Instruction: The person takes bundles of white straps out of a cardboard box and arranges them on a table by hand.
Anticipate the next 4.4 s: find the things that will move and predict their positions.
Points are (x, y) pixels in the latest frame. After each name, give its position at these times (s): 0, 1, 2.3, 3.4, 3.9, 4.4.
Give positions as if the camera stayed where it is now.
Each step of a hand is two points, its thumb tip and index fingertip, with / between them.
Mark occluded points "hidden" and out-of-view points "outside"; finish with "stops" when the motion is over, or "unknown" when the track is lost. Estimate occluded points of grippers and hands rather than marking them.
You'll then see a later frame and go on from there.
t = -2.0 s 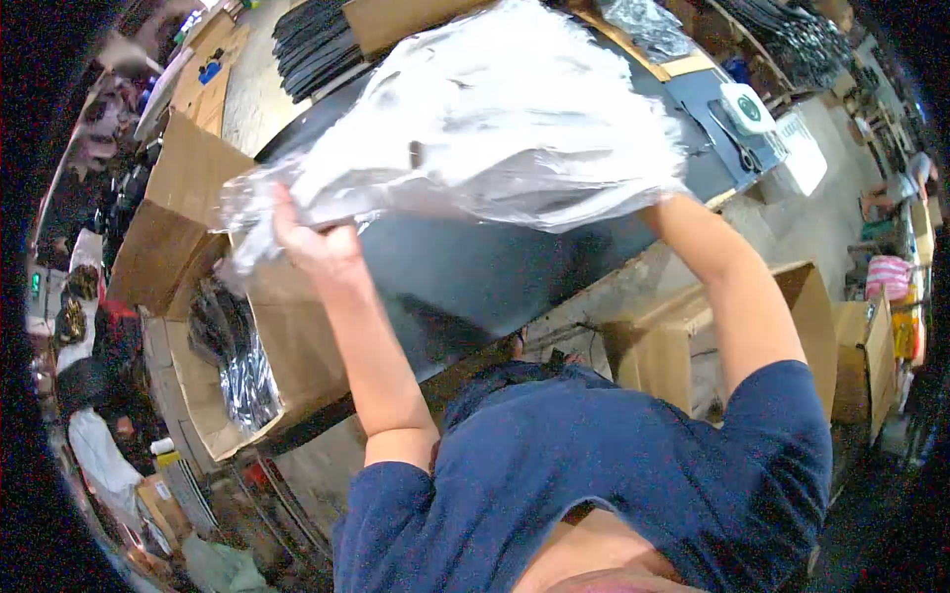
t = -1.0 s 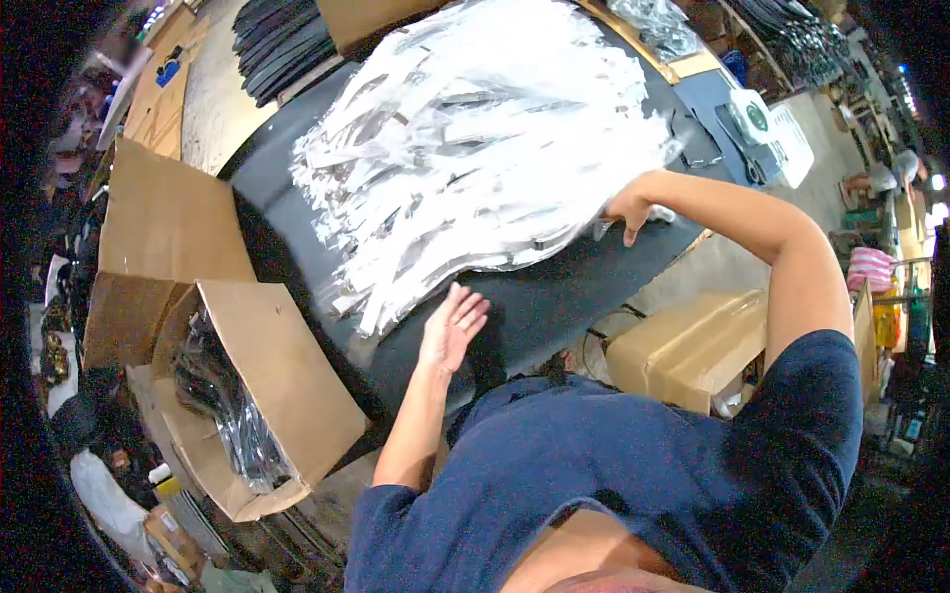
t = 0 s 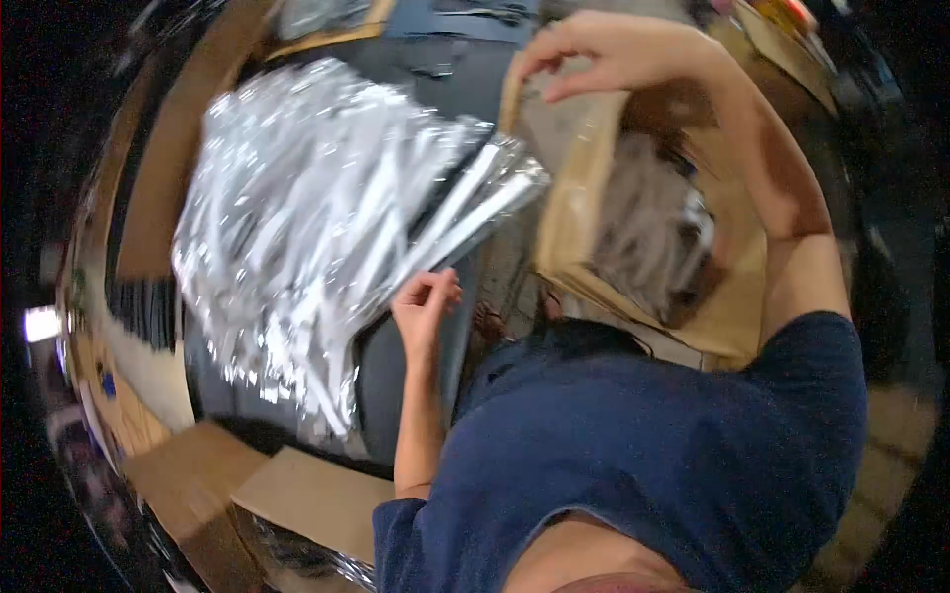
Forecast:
small bunch of white straps in plastic sleeves: hidden (652, 191) (757, 121) hidden hidden (188, 53)
left hand: (448, 272)/(452, 283) (615, 243)/(614, 219) (711, 77)/(711, 61) unknown
right hand: (552, 100)/(530, 75) (645, 213)/(647, 196) (816, 121)/(821, 107) unknown

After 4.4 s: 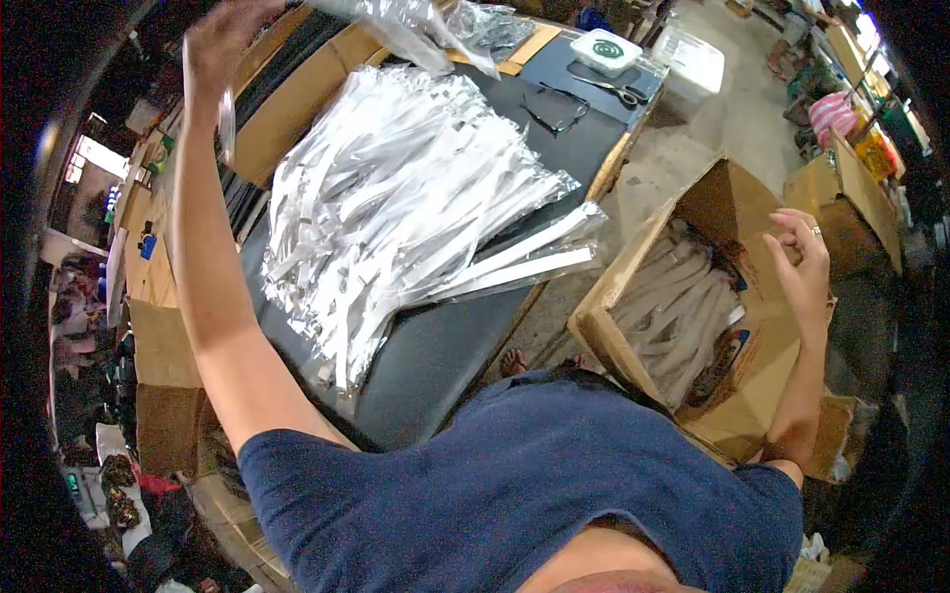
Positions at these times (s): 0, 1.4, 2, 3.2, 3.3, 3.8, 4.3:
bundle of white straps in plastic sleeves: hidden hidden (672, 268) (667, 262) (670, 259) (671, 259) (706, 267)
left hand: (263, 13)/outside (592, 250)/(603, 218) (645, 279)/(656, 245) stops
right hand: (773, 238)/(780, 218) (687, 273)/(685, 285) (681, 227)/(700, 228) (666, 243)/(706, 241) (671, 246)/(706, 246) (676, 243)/(710, 244) (714, 265)/(738, 253)

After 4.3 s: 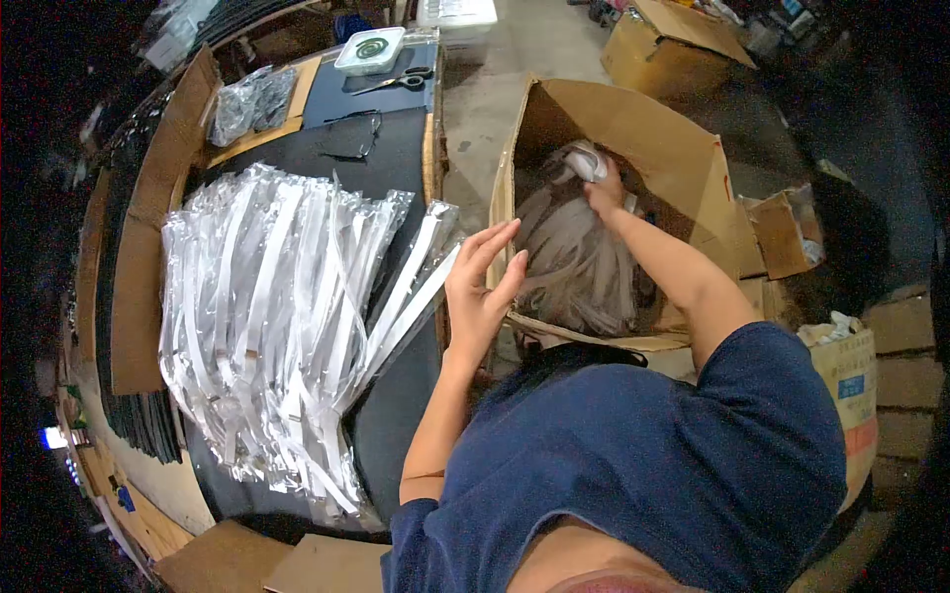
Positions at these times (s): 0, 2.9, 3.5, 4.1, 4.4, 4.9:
bundle of white straps in plastic sleeves: (576, 185) (166, 146) (223, 296) (249, 295) (249, 297) (240, 296)
right hand: (582, 179)/(597, 154) (682, 149)/(682, 125) (662, 160)/(663, 131) (631, 178)/(626, 147) (568, 191)/(570, 183) (512, 219)/(519, 213)

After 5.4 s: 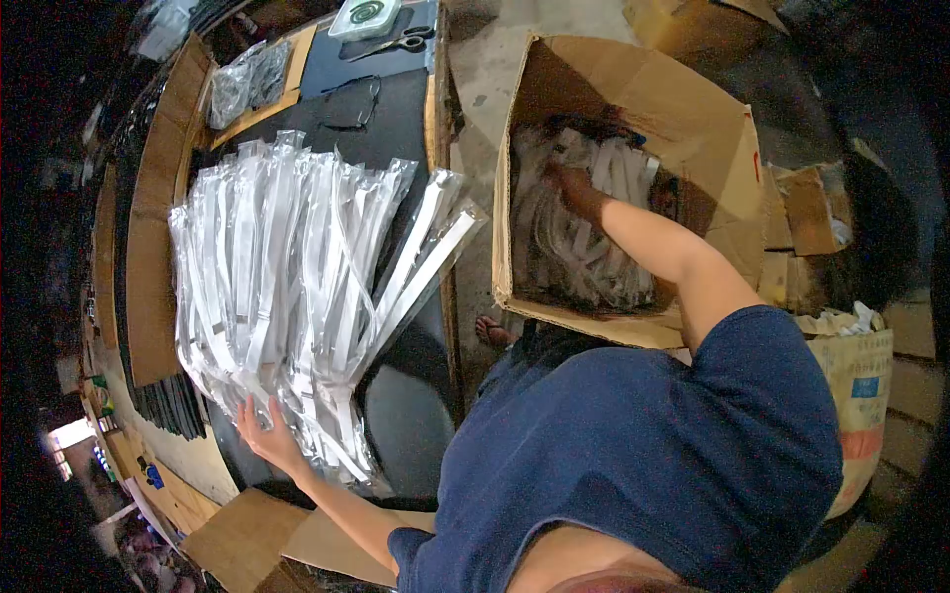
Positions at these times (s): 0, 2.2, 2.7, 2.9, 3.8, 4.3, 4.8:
bundle of white straps in plastic sleeves: (564, 163) hidden (156, 188) (136, 234) (225, 276) hidden hidden
bundle of white straps in plastic sleeves: hidden hidden hidden hidden hidden (603, 165) (539, 165)

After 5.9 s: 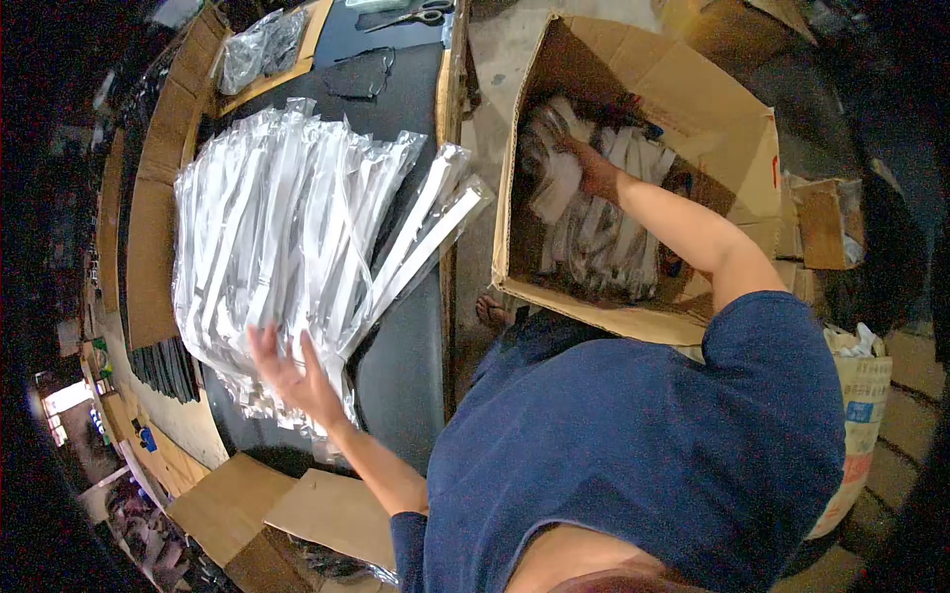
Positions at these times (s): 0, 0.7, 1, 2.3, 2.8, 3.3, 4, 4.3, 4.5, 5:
bundle of white straps in plastic sleeves: (555, 156) (621, 170) (680, 122) hidden hidden (195, 293) (202, 298) (212, 252) stops
left hand: (302, 336)/(255, 327) (614, 285)/(613, 261) (596, 339)/(619, 290) unknown
right hand: (556, 145)/(545, 149) (657, 195)/(634, 182) (804, 178)/(758, 140) unknown

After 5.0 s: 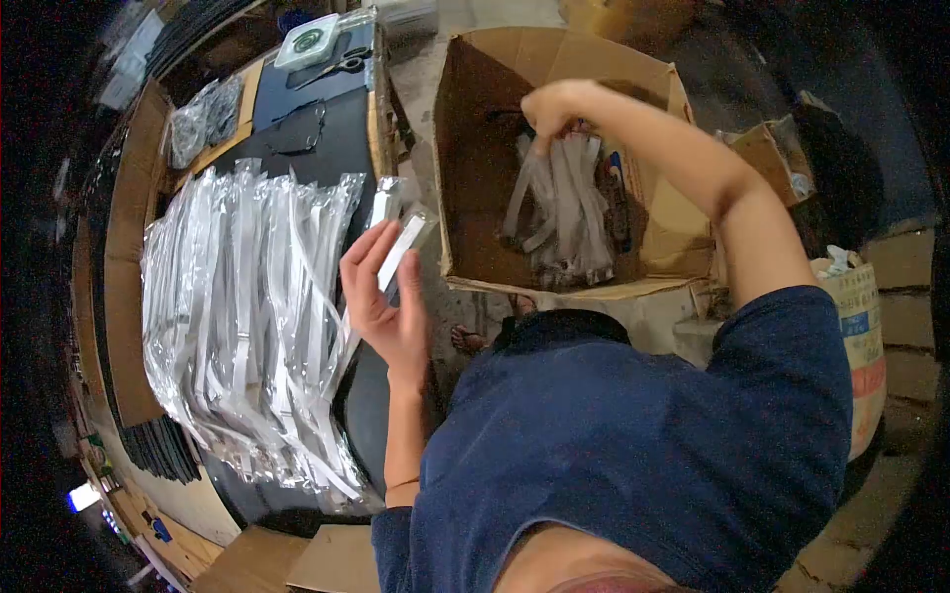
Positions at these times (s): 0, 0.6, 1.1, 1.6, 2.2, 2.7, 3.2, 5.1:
bundle of white straps in plastic sleeves: (564, 200) (545, 180) (546, 179) (560, 174) (568, 158) (595, 106) (610, 69) hidden
left hand: (406, 255)/(396, 229) (479, 244)/(481, 217) (478, 248)/(480, 220) (481, 247)/(480, 221) (484, 246)/(476, 218) (560, 198)/(472, 83) (568, 126)/(486, 11) unknown
right hand: (545, 154)/(553, 134) (509, 152)/(562, 129) (518, 157)/(563, 132) (546, 147)/(574, 127) (582, 136)/(598, 100) (626, 98)/(642, 35) (648, 69)/outside unknown

